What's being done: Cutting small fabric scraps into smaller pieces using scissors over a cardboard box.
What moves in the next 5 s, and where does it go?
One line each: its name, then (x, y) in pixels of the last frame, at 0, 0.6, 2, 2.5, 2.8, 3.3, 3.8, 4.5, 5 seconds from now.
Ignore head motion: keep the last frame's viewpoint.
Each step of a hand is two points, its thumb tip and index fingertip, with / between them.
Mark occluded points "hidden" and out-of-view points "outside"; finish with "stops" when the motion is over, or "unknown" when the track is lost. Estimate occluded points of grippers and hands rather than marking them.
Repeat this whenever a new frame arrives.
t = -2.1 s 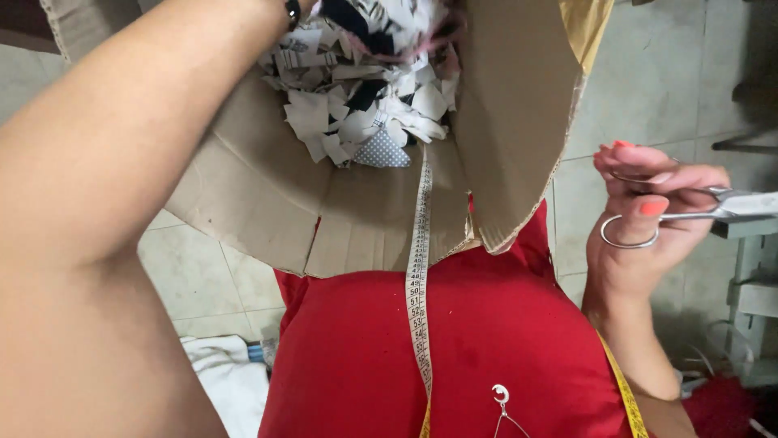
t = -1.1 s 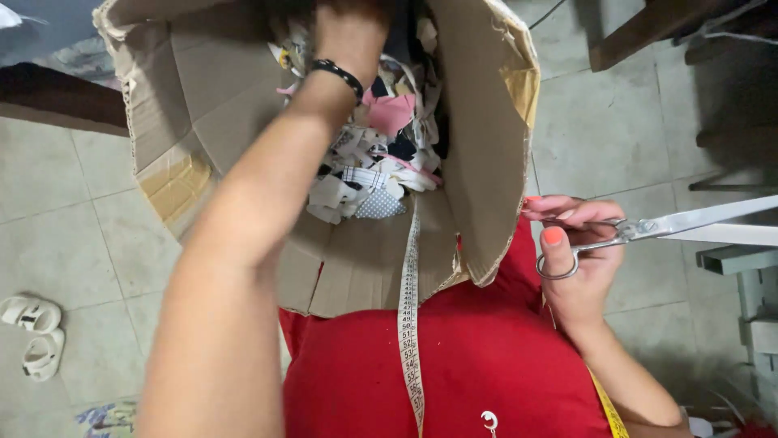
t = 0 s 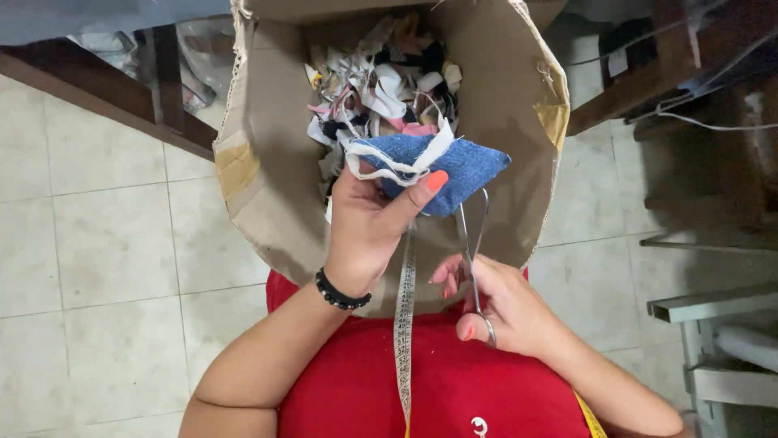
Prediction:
large metal scissors: (470, 253) (460, 239) (460, 247) (465, 245) (471, 248) (453, 290) (448, 276) (478, 252) (443, 291)
blue denim scrap with white frayed strip: (432, 168) (399, 180) (405, 216) (416, 226) (389, 219) (388, 246) (403, 244) (377, 216) (399, 219)
left hand: (438, 180)/(423, 143) (417, 196)/(409, 185) (426, 235)/(413, 200) (425, 247)/(422, 210) (391, 226)/(402, 178) (408, 246)/(422, 188) (417, 248)/(369, 249) (386, 215)/(385, 160) (409, 248)/(424, 199)
right hand: (467, 328)/(441, 283) (440, 310)/(459, 292) (438, 312)/(465, 296) (441, 307)/(469, 295) (476, 321)/(465, 294) (466, 367)/(456, 320) (470, 354)/(454, 320) (485, 322)/(456, 294) (447, 369)/(443, 318)

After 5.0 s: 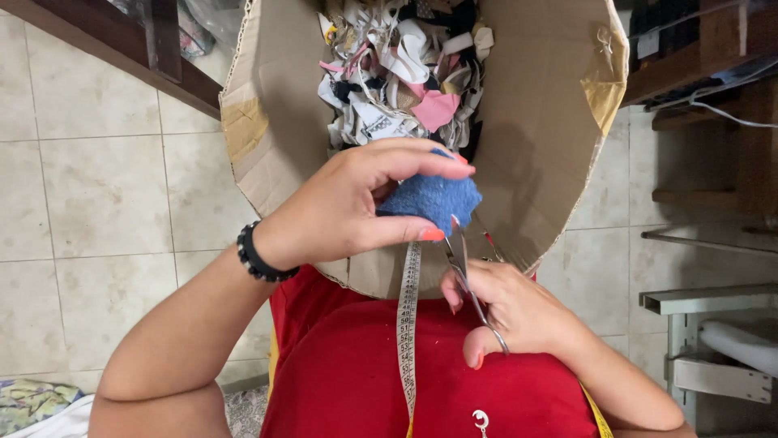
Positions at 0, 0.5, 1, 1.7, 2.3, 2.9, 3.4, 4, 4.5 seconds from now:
large metal scissors: (463, 277) (458, 259) (439, 267) (573, 231) (589, 241) (568, 240) (499, 239) (483, 218) (522, 267)
blue denim scrap with white frayed strip: (432, 198) (433, 210) (421, 232) (426, 208) hidden hidden hidden hidden hidden
bunch of pink, burlap, white and black scraps: (434, 109) (434, 109) (434, 109) (434, 109) (375, 98) (454, 21) (508, 149) (440, 206) (467, 68)
left hand: (439, 232)/(462, 178) (446, 241)/(453, 220) (424, 243)/(440, 240) (405, 200)/(445, 173) (376, 99)/(365, 115) (467, 15)/(458, 10) (503, 168)/(470, 174) (470, 200)/(404, 193) (475, 86)/(470, 67)
right hand: (464, 360)/(459, 304) (452, 346)/(473, 309) (451, 352)/(456, 310) (556, 259)/(510, 267) (573, 277)/(531, 281) (572, 307)/(517, 279) (472, 309)/(484, 260) (461, 302)/(503, 285) (608, 335)/(501, 324)

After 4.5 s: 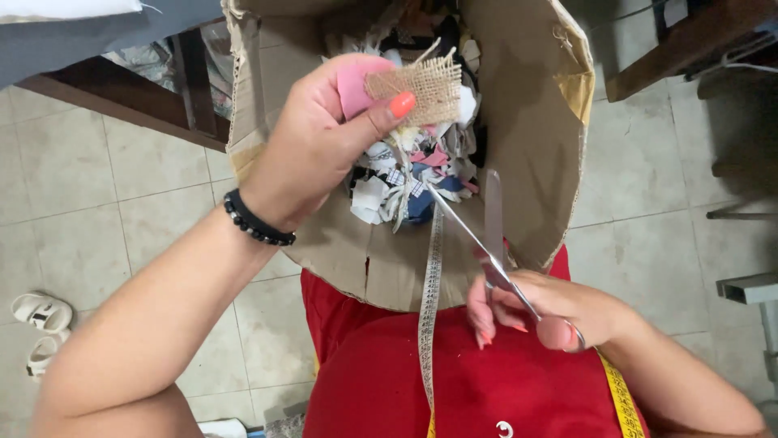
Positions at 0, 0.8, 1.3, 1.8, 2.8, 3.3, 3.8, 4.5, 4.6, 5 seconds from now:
large metal scissors: (498, 268) (459, 251) (453, 252) (448, 246) (658, 244) (666, 242) (656, 254) (647, 251) (623, 252) (516, 247)
bunch of pink, burlap, white and black scraps: (407, 94) (428, 226) (423, 230) (419, 230) hidden hidden hidden hidden hidden hidden
narrow blue denim strip: hidden hidden hidden hidden hidden hidden (457, 110) (457, 110) (466, 100) (490, 141)
left hand: (410, 110)/(409, 92) (392, 248)/(409, 254) (386, 250)/(402, 257) (389, 250)/(400, 255) (402, 230)/(403, 211) (401, 138)/(410, 143) (330, 82)/(333, 77) (388, 94)/(395, 95) (399, 103)/(395, 90) (408, 112)/(417, 111)
right hand: (571, 327)/(496, 326) (466, 344)/(477, 306) (452, 343)/(470, 306) (456, 343)/(469, 306) (666, 326)/(594, 261) (655, 312)/(627, 258) (642, 317)/(584, 276) (637, 322)/(565, 276) (624, 325)/(549, 273) (531, 335)/(484, 291)

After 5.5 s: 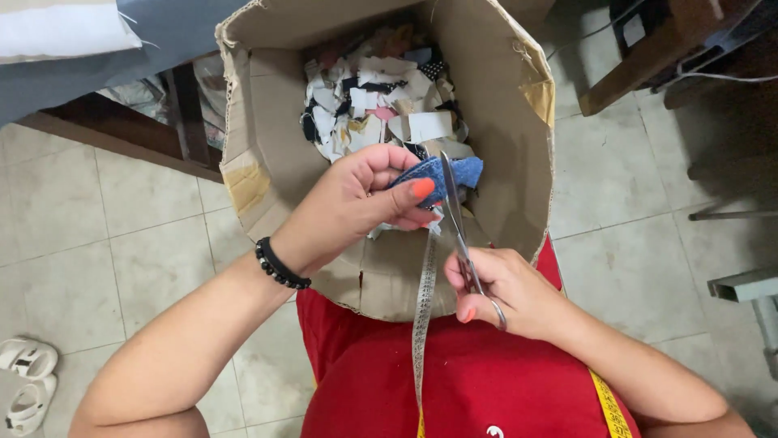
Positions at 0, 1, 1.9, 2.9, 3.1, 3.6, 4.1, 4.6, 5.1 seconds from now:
large metal scissors: (459, 234) (449, 256) (424, 311) (648, 243) (620, 239) (477, 250) (465, 260) (444, 268) (490, 271)
narrow blue denim strip: (438, 175) (391, 220) (398, 285) hidden hidden hidden hidden hidden hidden
beige burlap scrap: hidden hidden hidden (440, 122) (438, 123) (418, 163) (413, 202) (416, 237) (433, 299)
left hand: (424, 184)/(427, 176) (414, 226)/(441, 171) (386, 308)/(403, 303) (415, 145)/(418, 151) (423, 131)/(413, 128) (426, 155)/(411, 123) (419, 230)/(429, 211) (421, 253)/(416, 248) (424, 294)/(441, 294)
right hand: (458, 321)/(460, 290) (476, 328)/(476, 319) (466, 384)/(454, 344) (655, 309)/(586, 275) (629, 300)/(560, 274) (494, 319)/(488, 296) (480, 337)/(482, 309) (460, 349)/(468, 317) (526, 356)/(481, 306)

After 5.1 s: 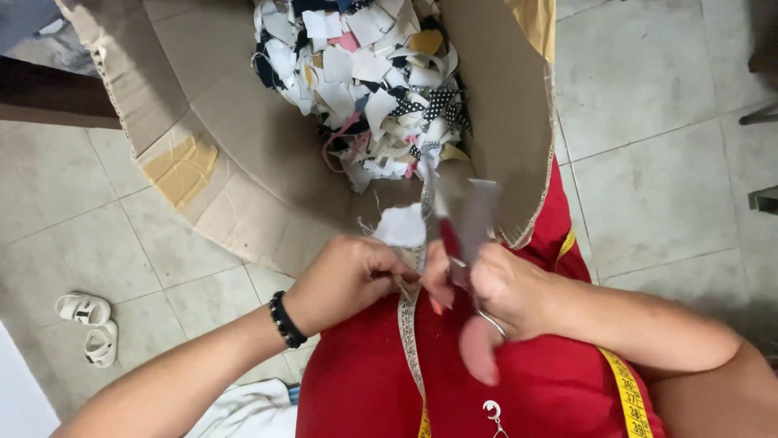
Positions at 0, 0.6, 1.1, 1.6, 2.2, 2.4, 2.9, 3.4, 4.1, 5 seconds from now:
large metal scissors: (459, 262) (691, 200) (697, 199) (665, 195) (649, 196) (644, 197) (573, 206) (460, 210) (444, 217) (435, 222)
off-white fabric scraps: hidden hidden hidden hidden hidden hidden (390, 69) (407, 117) (406, 156) (409, 178)
left hand: (396, 276)/(412, 277) (413, 194)/(415, 172) (383, 86)/(413, 75) (266, 46)/(259, 28) (378, 110)/(370, 92) (363, 170)/(384, 167) (377, 60)/(369, 51) (365, 138)/(353, 125) (373, 162)/(350, 149) (393, 188)/(383, 203)
right hand: (492, 373)/(451, 299) (712, 282)/(622, 222) (682, 275)/(610, 230) (653, 270)/(587, 230) (627, 269)/(575, 238) (618, 265)/(573, 236) (584, 291)/(521, 253) (456, 298)/(448, 254) (419, 309)/(439, 250) (430, 329)/(442, 267)

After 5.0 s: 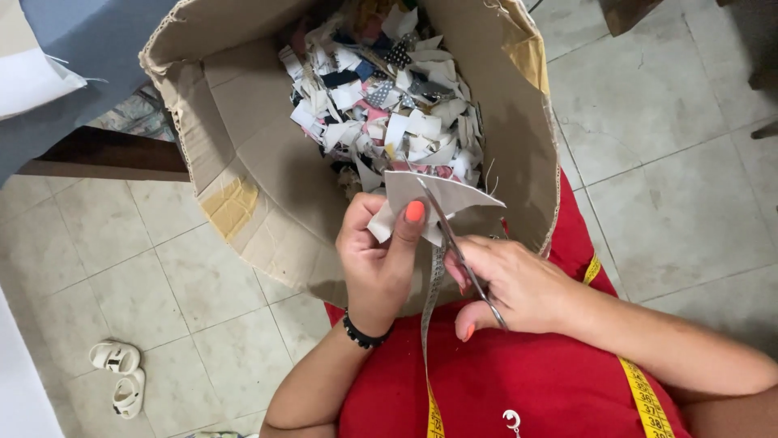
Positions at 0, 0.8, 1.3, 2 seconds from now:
large metal scissors: (452, 241) (458, 262) (456, 248) (463, 251)
off-white fabric scraps: (425, 201) (420, 204) (421, 207) (411, 236)
left hand: (412, 210)/(404, 224) (413, 221)/(409, 212) (410, 224)/(409, 212) (421, 246)/(421, 234)
right hand: (455, 341)/(462, 284) (475, 353)/(461, 294) (453, 337)/(468, 297) (469, 339)/(480, 302)

